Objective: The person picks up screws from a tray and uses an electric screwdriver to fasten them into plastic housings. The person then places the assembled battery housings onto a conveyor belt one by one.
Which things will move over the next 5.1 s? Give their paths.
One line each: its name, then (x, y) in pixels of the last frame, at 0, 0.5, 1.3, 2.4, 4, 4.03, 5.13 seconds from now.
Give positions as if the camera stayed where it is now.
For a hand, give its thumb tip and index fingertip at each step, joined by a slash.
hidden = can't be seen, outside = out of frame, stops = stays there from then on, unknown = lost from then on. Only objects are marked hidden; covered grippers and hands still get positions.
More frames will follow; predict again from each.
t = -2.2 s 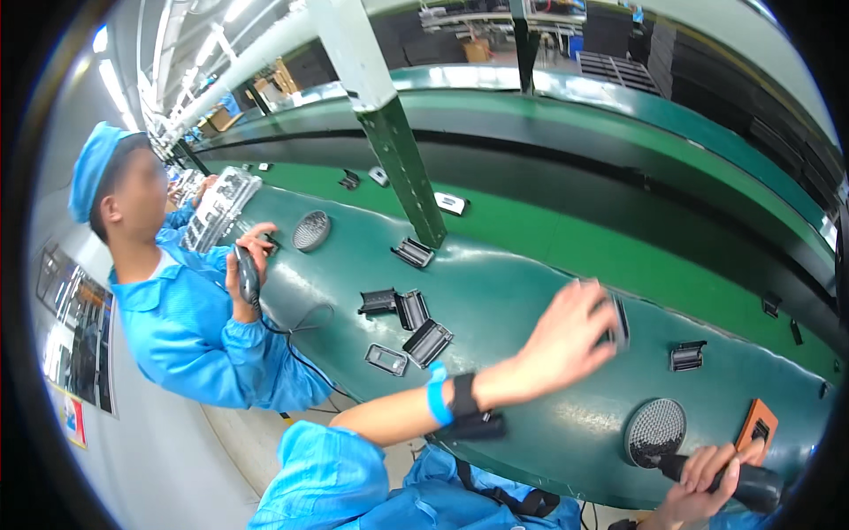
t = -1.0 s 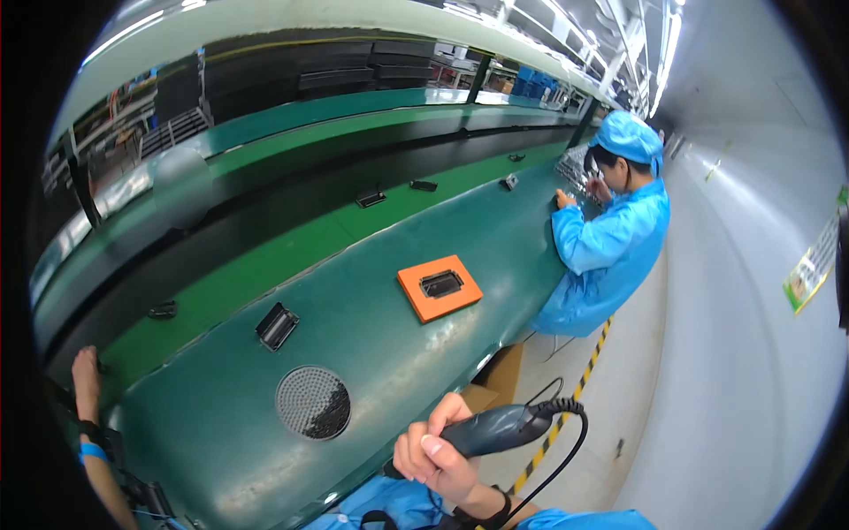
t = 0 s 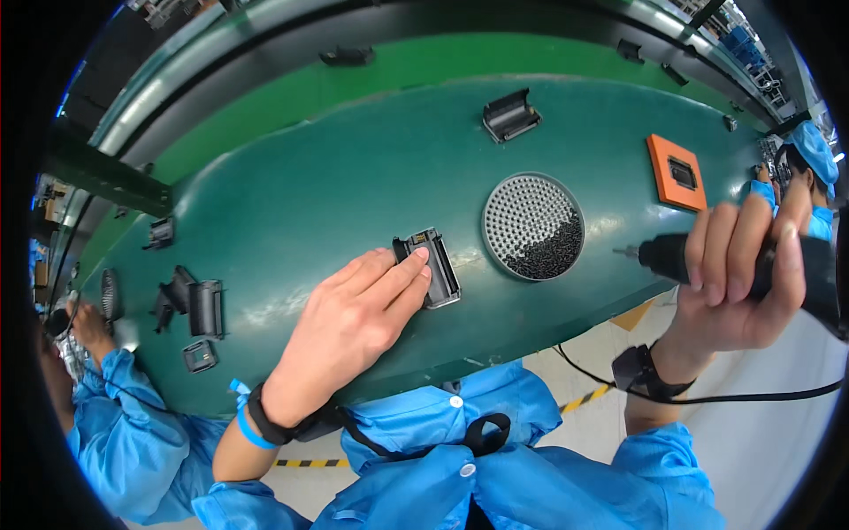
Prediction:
black corded electric screwdriver: (736, 265) (615, 190) (591, 190) (538, 190) (611, 150) (618, 151) (519, 180)
black plastic battery housing: (427, 268) (457, 263) (463, 256) (447, 240) (451, 240) (450, 239) (428, 236)
left hand: (398, 306)/(414, 272) (431, 309)/(447, 288) (455, 319)/(461, 282) (458, 304)/(462, 281) (448, 305)/(452, 277) (449, 303)/(454, 276) (454, 299)/(455, 278)
right hand: (792, 229)/(776, 228) (682, 148)/(660, 144) (661, 140)/(622, 113) (590, 134)/(562, 134) (659, 86)/(623, 95) (665, 88)/(631, 93) (573, 112)/(514, 104)

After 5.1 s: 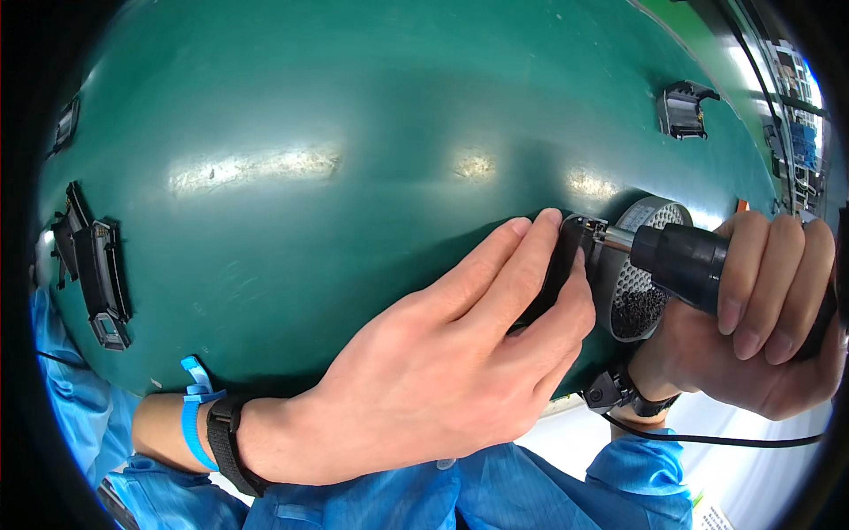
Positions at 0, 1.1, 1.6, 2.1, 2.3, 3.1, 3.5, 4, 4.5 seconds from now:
black corded electric screwdriver: (730, 276) (806, 308) (777, 290) (772, 288) (764, 332) (714, 362) (710, 363) (715, 367) (717, 341)
black plastic battery housing: (568, 265) (533, 283) (535, 226) (541, 227) (558, 263) (581, 215) (571, 210) (584, 212) (577, 204)
left hand: (521, 324)/(535, 295) (482, 343)/(526, 303) (473, 302)/(550, 237) (485, 305)/(547, 245) (506, 331)/(557, 281) (541, 283)/(531, 294) (549, 268)/(578, 252) (552, 265)/(584, 254) (526, 303)/(558, 278)

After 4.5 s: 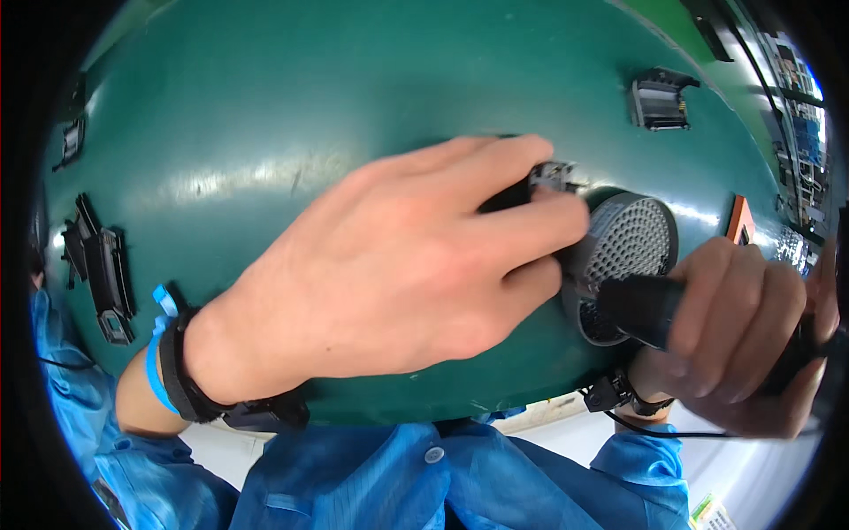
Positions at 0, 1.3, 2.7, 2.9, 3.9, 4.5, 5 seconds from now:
black corded electric screwdriver: (696, 322) (771, 284) (682, 342) (681, 348) (808, 349) (795, 323) (799, 318)
black plastic battery housing: (537, 189) (523, 238) (535, 193) (538, 201) (553, 212) hidden hidden
left hand: (495, 287)/(520, 260) (478, 305)/(509, 256) (489, 285)/(482, 274) (492, 294)/(484, 279) (493, 248)/(498, 225) outside outside
right hand: (803, 376)/(798, 354) (827, 288)/(819, 278) (795, 395)/(803, 312) (794, 389)/(815, 345) unknown

